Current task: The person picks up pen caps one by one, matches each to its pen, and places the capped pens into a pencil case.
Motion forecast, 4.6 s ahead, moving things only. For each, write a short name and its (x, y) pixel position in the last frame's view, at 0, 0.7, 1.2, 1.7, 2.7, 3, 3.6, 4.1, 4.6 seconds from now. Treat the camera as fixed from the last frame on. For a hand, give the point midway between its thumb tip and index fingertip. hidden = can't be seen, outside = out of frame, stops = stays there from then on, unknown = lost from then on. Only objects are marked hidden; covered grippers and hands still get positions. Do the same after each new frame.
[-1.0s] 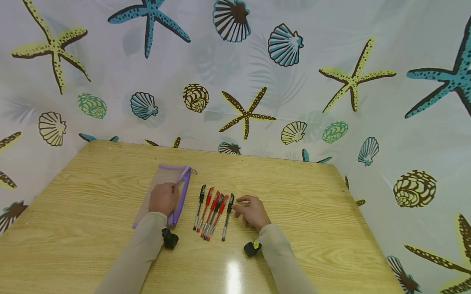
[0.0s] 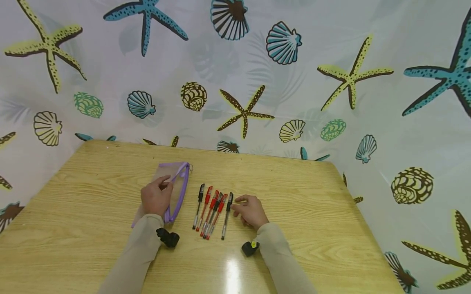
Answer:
black-capped pen: (227, 216) (226, 215) (232, 215) (231, 215) (227, 206) (223, 203) (217, 199) (211, 196) (206, 195)
right hand: (235, 199) (231, 200) (230, 205) (233, 202) (227, 193) (224, 191) (218, 187) (213, 185) (208, 183)

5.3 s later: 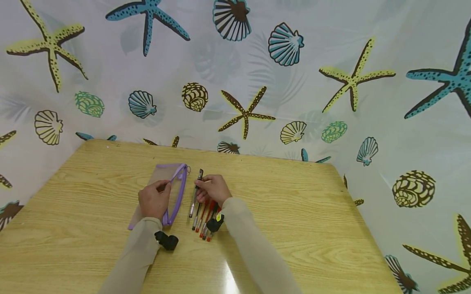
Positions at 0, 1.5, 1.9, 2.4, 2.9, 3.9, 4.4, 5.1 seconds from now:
black-capped pen: (196, 193) (172, 195) hidden hidden hidden hidden hidden hidden
right hand: (198, 181) (179, 182) (181, 181) (185, 181) (198, 178) (226, 192) (232, 196) (230, 199)

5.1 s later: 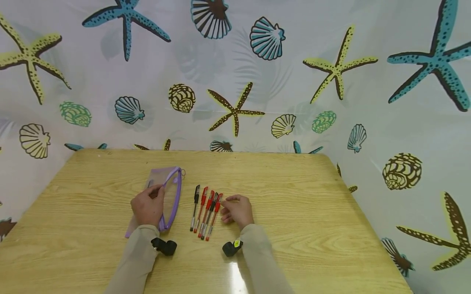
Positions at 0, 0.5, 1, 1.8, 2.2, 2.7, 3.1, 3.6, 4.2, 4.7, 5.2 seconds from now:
red-capped pen: (214, 216) (215, 217) (215, 217) (215, 220) (216, 218) (217, 217) (218, 214) (219, 213) (215, 210) (209, 205) (201, 200)
right hand: (225, 198) (220, 201) (219, 203) (217, 207) (219, 205) (220, 202) (223, 199) (223, 197) (220, 194) (214, 190) (206, 185)

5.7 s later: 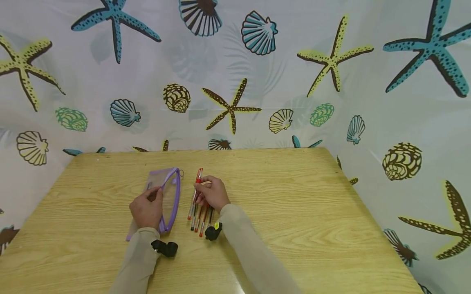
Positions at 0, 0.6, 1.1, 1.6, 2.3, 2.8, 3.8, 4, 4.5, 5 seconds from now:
red-capped pen: (195, 194) (185, 193) (178, 195) (175, 199) hidden hidden hidden hidden hidden hidden
right hand: (198, 182) (189, 181) (183, 183) (179, 185) (175, 187) (179, 187) (192, 185) (196, 184) (208, 187) (214, 188)

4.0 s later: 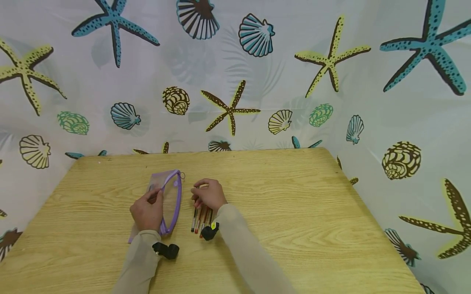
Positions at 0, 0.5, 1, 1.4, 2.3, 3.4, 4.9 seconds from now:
right hand: (196, 186) (208, 188) (214, 190) (217, 192) (219, 196) stops

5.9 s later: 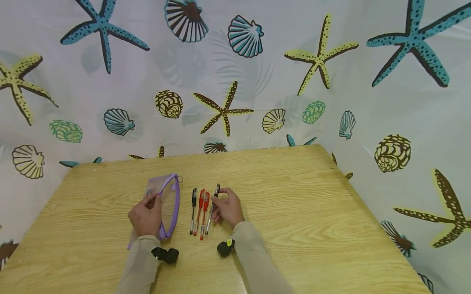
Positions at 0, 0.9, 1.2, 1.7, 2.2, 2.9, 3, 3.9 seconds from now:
black-capped pen: (212, 209) (206, 207) (202, 206) (194, 204) (187, 201) (179, 201) (178, 201) (170, 205)
right hand: (216, 191) (209, 190) (205, 190) (196, 188) (190, 185) (183, 186) (182, 187) (173, 190)

